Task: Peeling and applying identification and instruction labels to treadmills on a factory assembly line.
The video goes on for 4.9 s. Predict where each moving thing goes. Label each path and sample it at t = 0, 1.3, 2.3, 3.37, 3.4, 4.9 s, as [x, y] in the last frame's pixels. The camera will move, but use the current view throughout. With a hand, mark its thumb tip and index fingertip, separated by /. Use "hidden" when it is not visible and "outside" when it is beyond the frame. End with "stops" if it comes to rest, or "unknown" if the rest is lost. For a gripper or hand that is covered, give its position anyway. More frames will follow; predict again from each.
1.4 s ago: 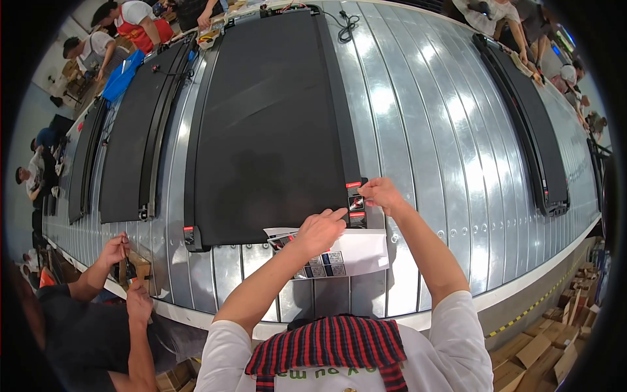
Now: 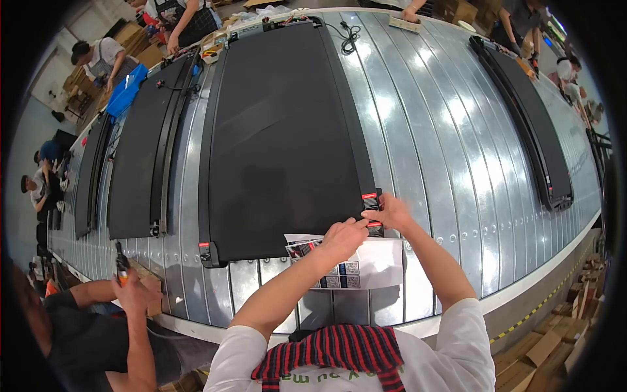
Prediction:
bunch of white label sheets: [353, 264] [323, 314] [370, 324] [299, 339] [299, 339] [256, 314]
left hand: [358, 244]/[357, 238] [300, 317]/[305, 302] [371, 327]/[371, 308] [298, 343]/[298, 322] [298, 343]/[298, 321] [262, 321]/[260, 303]
right hand: [365, 211]/[381, 202] [369, 325]/[360, 320] [381, 342]/[382, 322] [322, 353]/[319, 342] [323, 352]/[319, 341] [341, 363]/[339, 359]

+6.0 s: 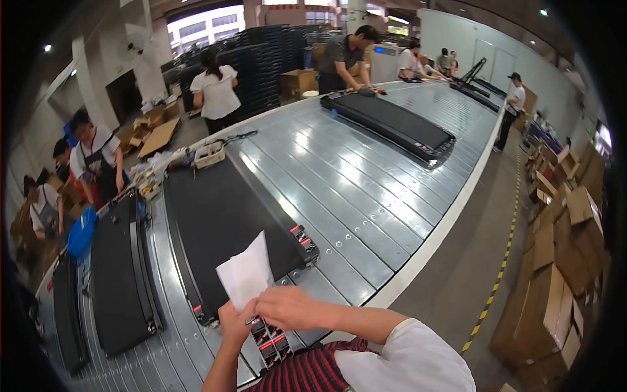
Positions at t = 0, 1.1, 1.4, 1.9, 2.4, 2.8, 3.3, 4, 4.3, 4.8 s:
bunch of white label sheets: [253, 294] [225, 359] [211, 367] [201, 354] [196, 335] [195, 333] stops
blue and white QR code label: hidden [248, 312] [223, 316] [203, 296] [197, 296] stops
left hand: [254, 300]/[252, 294] [215, 378]/[215, 368] [204, 369]/[205, 365] [200, 347]/[202, 346] [194, 332]/[196, 329] [193, 328]/[195, 326] stops
right hand: [267, 315]/[265, 310] [263, 310]/[263, 307] [235, 313]/[239, 315] [212, 296]/[216, 299] [205, 295]/[209, 297] [206, 296]/[209, 297] [207, 295]/[210, 297] [209, 295]/[211, 297] [209, 295]/[211, 297] [208, 299]/[206, 292]

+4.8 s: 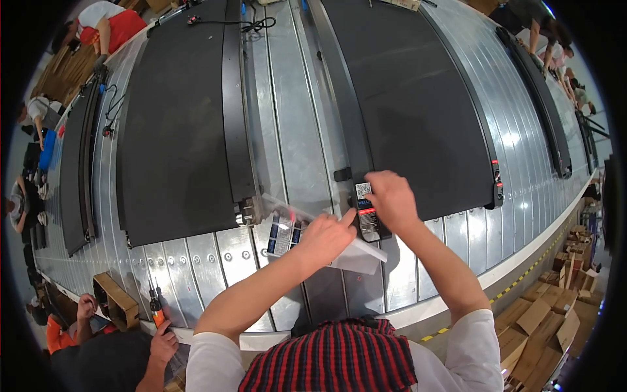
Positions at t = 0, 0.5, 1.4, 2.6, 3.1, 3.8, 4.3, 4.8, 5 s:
bunch of white label sheets: [323, 245] [346, 326] [289, 307] [292, 314] [316, 337] [304, 319] [263, 321] [239, 343] [228, 339]
left hand: [341, 240]/[342, 237] [311, 323]/[322, 318] [258, 350]/[259, 325] [283, 319]/[285, 299] [312, 343]/[315, 323] [282, 325]/[285, 307] [229, 336]/[226, 320] [216, 359]/[209, 344] [205, 361]/[199, 346]
right hand: [372, 199]/[373, 187] [356, 202]/[364, 181] [355, 266]/[342, 257] [345, 319]/[349, 309] [335, 338]/[336, 330] [353, 307]/[354, 295] [357, 281]/[357, 268] [437, 162]/[448, 131] [453, 143]/[453, 119]

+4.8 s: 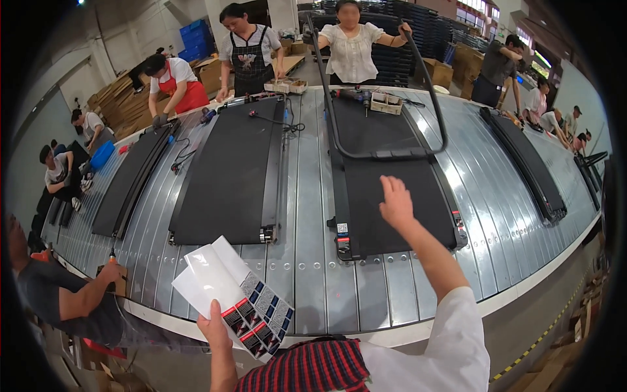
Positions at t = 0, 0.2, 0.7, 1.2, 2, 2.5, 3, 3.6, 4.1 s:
bunch of white label sheets: [235, 299] [228, 295] [237, 285] [239, 288] [241, 284] [242, 266] [213, 265] [201, 275] [208, 283]
black U-shaped treadmill handlebar: [397, 154] [418, 185] [427, 231] [418, 262] [404, 265] stops
left hand: [213, 301]/[212, 295] [204, 300]/[203, 294] [213, 290]/[211, 284] [215, 292]/[214, 287] [224, 284]/[223, 279] [234, 268]/[240, 265] [212, 281]/[217, 277] [215, 287]/[219, 283] [218, 292]/[221, 291]
right hand: [385, 203]/[385, 181] [407, 199]/[404, 182] [424, 241]/[419, 233] [413, 270]/[407, 263] [392, 269]/[391, 262] [261, 292]/[260, 287] [227, 296]/[223, 288] [223, 296]/[224, 291] [226, 297]/[227, 295]

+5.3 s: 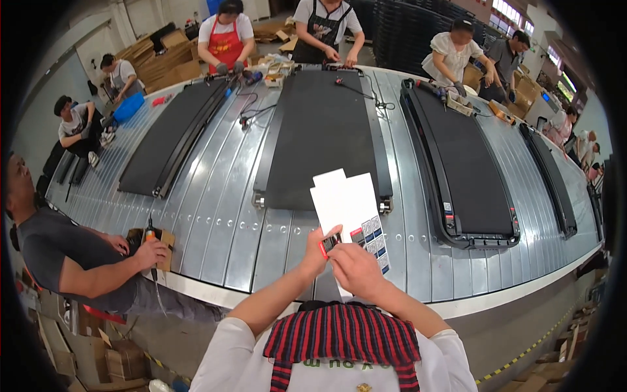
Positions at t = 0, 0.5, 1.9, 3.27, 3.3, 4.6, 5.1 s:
bunch of white label sheets: [351, 223] [343, 225] [344, 260] [364, 283] [364, 282] [337, 293] [333, 291]
red and black warning label: [331, 245] [318, 260] [378, 228] [370, 255] [370, 254] [349, 262] [337, 265]
left hand: [339, 230]/[341, 230] [337, 238]/[337, 239] [325, 263]/[323, 261] [339, 296]/[339, 291] [337, 295]/[338, 289] [316, 303]/[319, 293] [304, 304]/[311, 292]
right hand: [337, 260]/[336, 253] [335, 251]/[327, 245] [368, 266]/[376, 242] [376, 282]/[376, 263] [375, 282]/[375, 263] [354, 287]/[353, 270] [343, 292]/[341, 274]

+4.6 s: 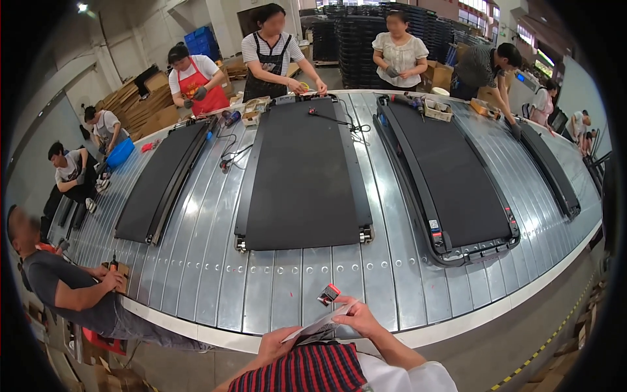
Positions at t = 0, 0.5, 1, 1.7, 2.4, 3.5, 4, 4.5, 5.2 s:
bunch of white label sheets: [318, 326] [314, 325] [309, 327] [293, 329] [288, 323] [225, 325] [198, 321] [206, 306] [188, 329]
red and black warning label: [329, 294] [316, 299] [308, 304] [295, 304] [284, 304] [231, 306] [208, 298] [203, 302] [197, 306]
left hand: [297, 338]/[300, 328] [287, 339]/[292, 327] [282, 341]/[286, 328] [272, 338]/[276, 327] [262, 337]/[267, 325] [203, 319]/[203, 311] [182, 323]/[184, 315] [180, 308]/[183, 301] [170, 327]/[176, 320]
right hand: [336, 319]/[335, 301] [324, 325]/[322, 307] [316, 329]/[314, 312] [305, 328]/[302, 312] [294, 328]/[292, 311] [234, 328]/[238, 317] [210, 317]/[213, 308] [206, 321]/[210, 313] [202, 322]/[203, 310]

